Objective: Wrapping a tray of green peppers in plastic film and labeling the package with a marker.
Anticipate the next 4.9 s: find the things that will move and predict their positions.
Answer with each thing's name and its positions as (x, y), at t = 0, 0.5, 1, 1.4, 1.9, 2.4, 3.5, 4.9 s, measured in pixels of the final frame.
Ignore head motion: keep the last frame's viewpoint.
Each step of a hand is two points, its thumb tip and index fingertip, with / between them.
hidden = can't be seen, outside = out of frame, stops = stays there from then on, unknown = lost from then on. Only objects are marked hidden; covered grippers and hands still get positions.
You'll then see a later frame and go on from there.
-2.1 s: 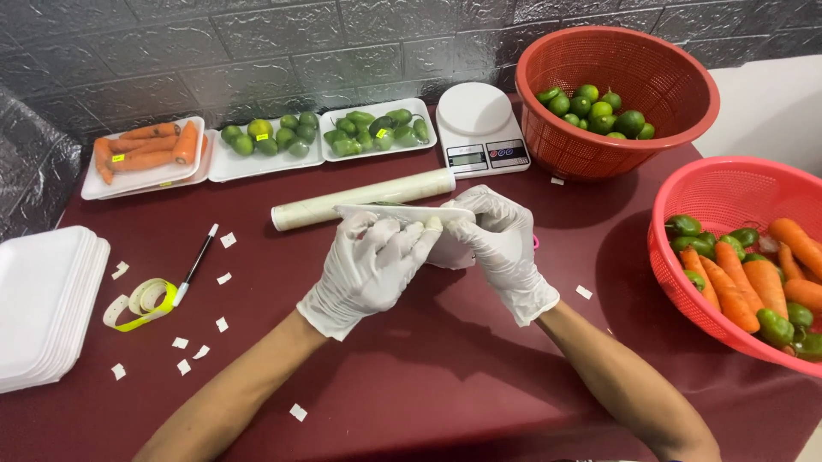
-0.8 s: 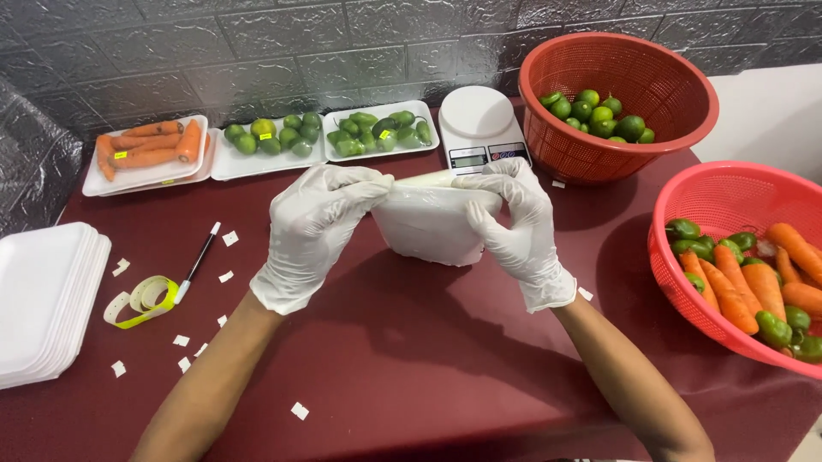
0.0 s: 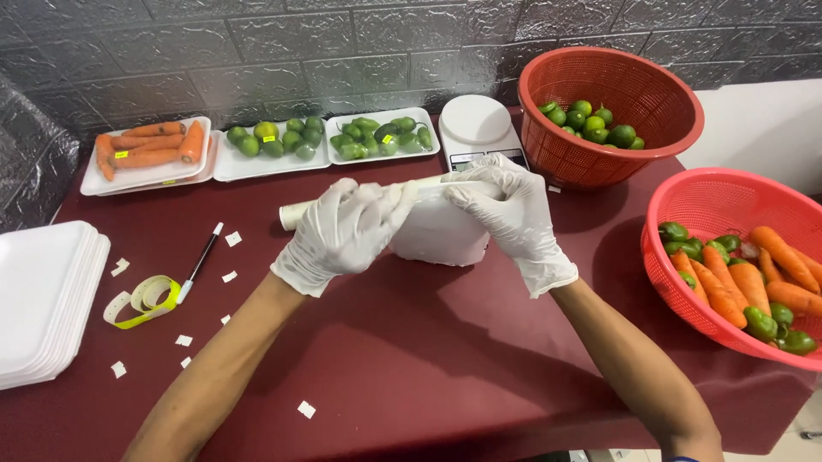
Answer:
film-wrapped white tray of green peppers: (439, 223) (439, 223) (438, 225) (430, 227) (424, 228) (426, 228) (422, 230) (439, 219)
left hand: (402, 213)/(411, 190) (402, 234)/(406, 196) (403, 235)/(408, 196) (386, 227)/(389, 190) (374, 188)/(384, 185) (384, 191)/(387, 188) (402, 216)/(392, 186) (427, 191)/(426, 176)
right hand: (442, 194)/(451, 183) (431, 203)/(439, 184) (419, 200)/(423, 161) (394, 208)/(395, 179) (390, 204)/(396, 179) (395, 201)/(400, 179) (390, 215)/(394, 181) (465, 187)/(467, 185)

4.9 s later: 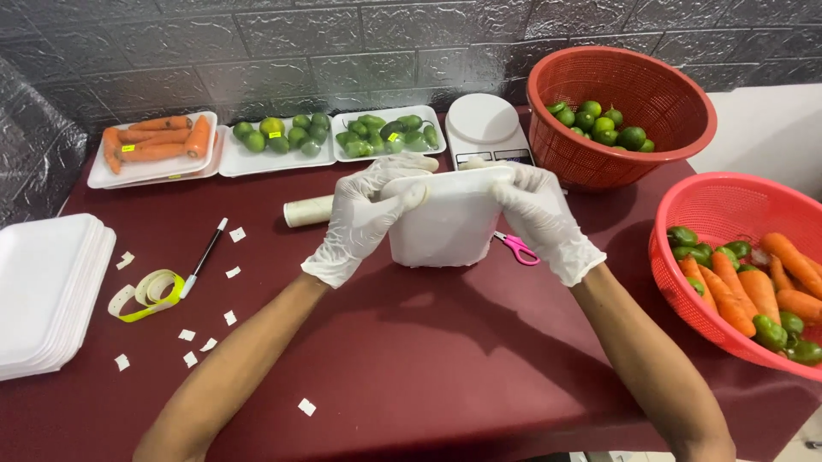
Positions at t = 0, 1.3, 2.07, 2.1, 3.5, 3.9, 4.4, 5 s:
film-wrapped white tray of green peppers: (444, 218) (434, 223) (364, 236) (362, 238) (302, 272) (307, 269) (312, 263) (315, 259)
left hand: (433, 190)/(432, 174) (434, 205)/(429, 196) (314, 229)/(310, 216) (308, 230)/(304, 217) (286, 267)/(285, 250) (299, 260)/(305, 232) (358, 236)/(361, 223) (357, 220)/(356, 213)
right hand: (471, 186)/(473, 184) (453, 190)/(445, 184) (337, 200)/(324, 187) (340, 204)/(328, 192) (326, 223)/(319, 211) (358, 229)/(359, 218) (360, 232)/(360, 218) (370, 217)/(365, 216)

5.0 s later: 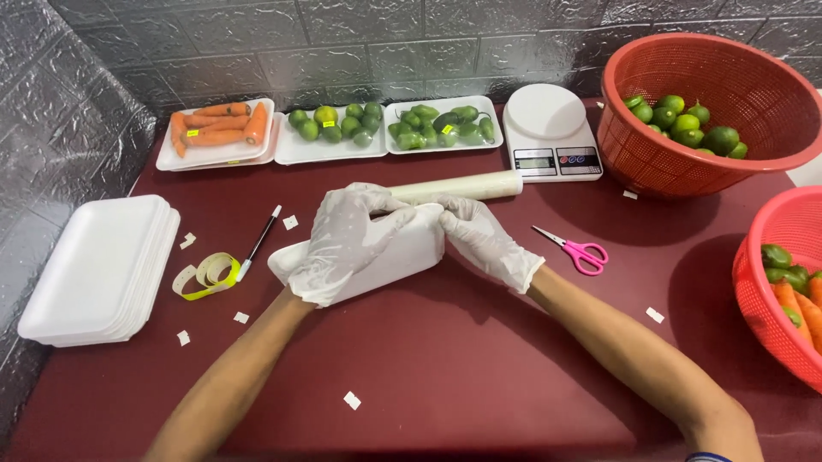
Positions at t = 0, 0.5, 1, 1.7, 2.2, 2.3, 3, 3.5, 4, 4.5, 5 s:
film-wrapped white tray of green peppers: (369, 254) (366, 257) (414, 234) (401, 232) (385, 238) (385, 239) (386, 245) (419, 296) (458, 275) (455, 273) (451, 276)
left hand: (413, 217)/(412, 210) (423, 229)/(423, 224) (420, 200)/(425, 193) (389, 189)/(387, 185) (388, 228)/(369, 188) (392, 233)/(373, 192) (392, 263)/(376, 185) (458, 331)/(475, 306) (389, 254)/(389, 214) (253, 230)/(251, 214) (198, 229)/(187, 220)
right hand: (426, 215)/(420, 213) (428, 208)/(436, 218) (452, 208)/(445, 197) (452, 198)/(437, 155) (429, 214)/(416, 185) (430, 220)/(415, 188) (455, 209)/(411, 188) (470, 218)/(439, 238) (486, 224)/(484, 219) (485, 258)/(476, 230) (482, 281)/(471, 229)

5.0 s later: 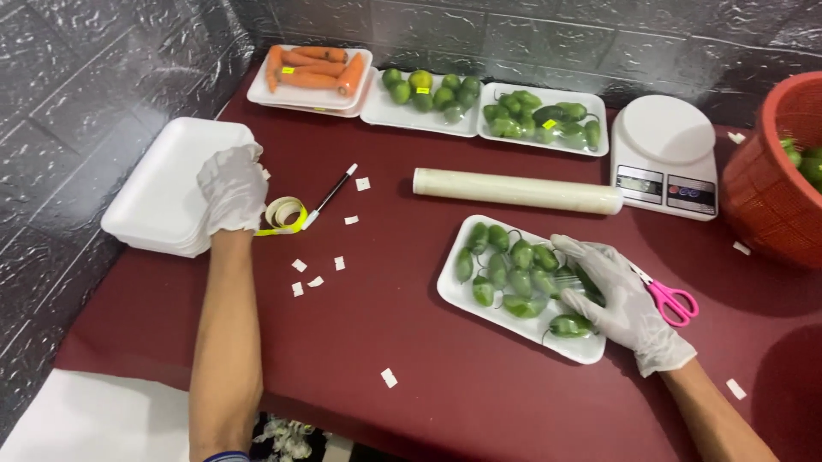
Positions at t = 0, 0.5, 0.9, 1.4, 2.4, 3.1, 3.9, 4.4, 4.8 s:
film-wrapped white tray of green peppers: (523, 286) (528, 287) (530, 287) (530, 286) (542, 295) (534, 284) (549, 276) (537, 283) (549, 285)
black marker with white end: (330, 196) (330, 196) (330, 196) (330, 196) (330, 196) (339, 187) (594, 340) (638, 287) (635, 289)
small yellow sticker: hidden hidden (335, 186) (463, 244) (543, 281) (536, 277) (536, 277) (530, 276) (551, 288)
left hand: (274, 170)/(266, 158) (299, 161)/(280, 156) (334, 182)/(333, 169) (458, 243)/(465, 231) (542, 278)/(553, 255) (355, 181)/(348, 169) (552, 350)/(567, 323) (475, 226)/(468, 212) (489, 224)/(503, 216)
right hand: (555, 301)/(556, 243) (587, 270)/(571, 238) (587, 262)/(575, 234) (586, 258)/(576, 242) (592, 260)/(578, 249) (607, 246)/(597, 236) (578, 349)/(543, 285) (590, 264)/(590, 251) (587, 269)/(584, 247)

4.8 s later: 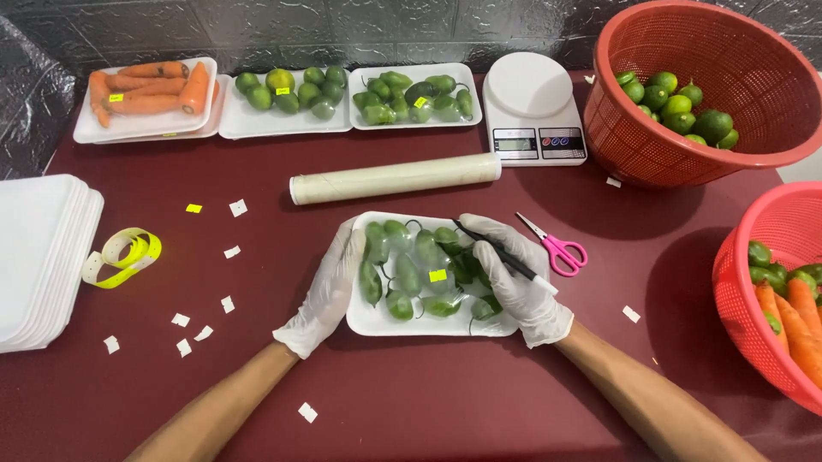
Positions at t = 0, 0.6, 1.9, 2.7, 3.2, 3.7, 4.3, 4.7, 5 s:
black marker with white end: (506, 258) (507, 284) (505, 265) (496, 277) (516, 263) (506, 270) (505, 267) (500, 272) (497, 271)
left hand: (359, 227)/(379, 212) (358, 234)/(377, 210) (366, 239)/(375, 210) stops
right hand: (466, 246)/(459, 226) (445, 276)/(450, 258) (452, 268)/(454, 258) (441, 265)/(442, 252) (451, 264)/(456, 252) (455, 268)/(454, 258) stops

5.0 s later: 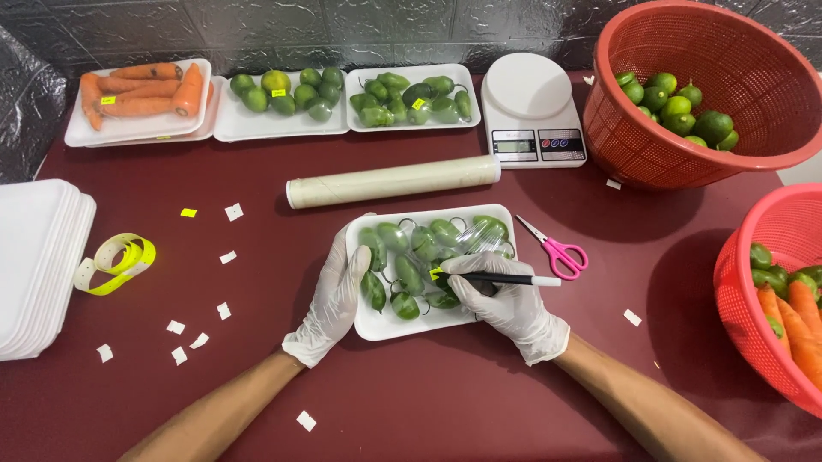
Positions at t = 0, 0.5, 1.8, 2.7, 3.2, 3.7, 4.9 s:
black marker with white end: (498, 277) (504, 275) (505, 271) (516, 267) (512, 273) (506, 279) (471, 318)
left hand: (367, 248)/(372, 214) (366, 248)/(372, 215) (367, 248)/(373, 214) (370, 245)/(376, 214) (357, 253)/(350, 224) (377, 256)/(379, 221) (407, 310)/(413, 283)
right hand: (449, 276)/(449, 266) (450, 274)/(450, 264) (452, 273)/(451, 264) (459, 265)/(460, 257) (454, 264)/(457, 251) (457, 270)/(464, 259) (441, 315)/(431, 306)

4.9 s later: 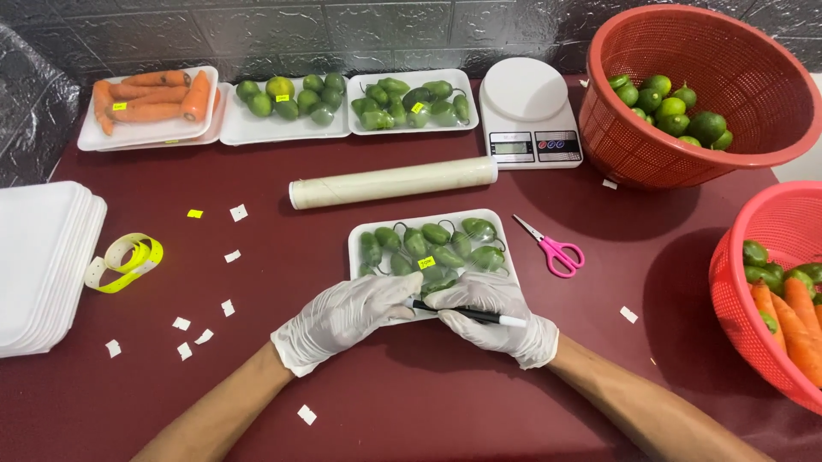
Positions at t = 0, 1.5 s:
black marker with white end: (466, 313) (343, 232)
left hand: (404, 306)/(410, 280) (358, 244)/(337, 232)
right hand: (437, 310)/(427, 301) (499, 213)/(496, 187)

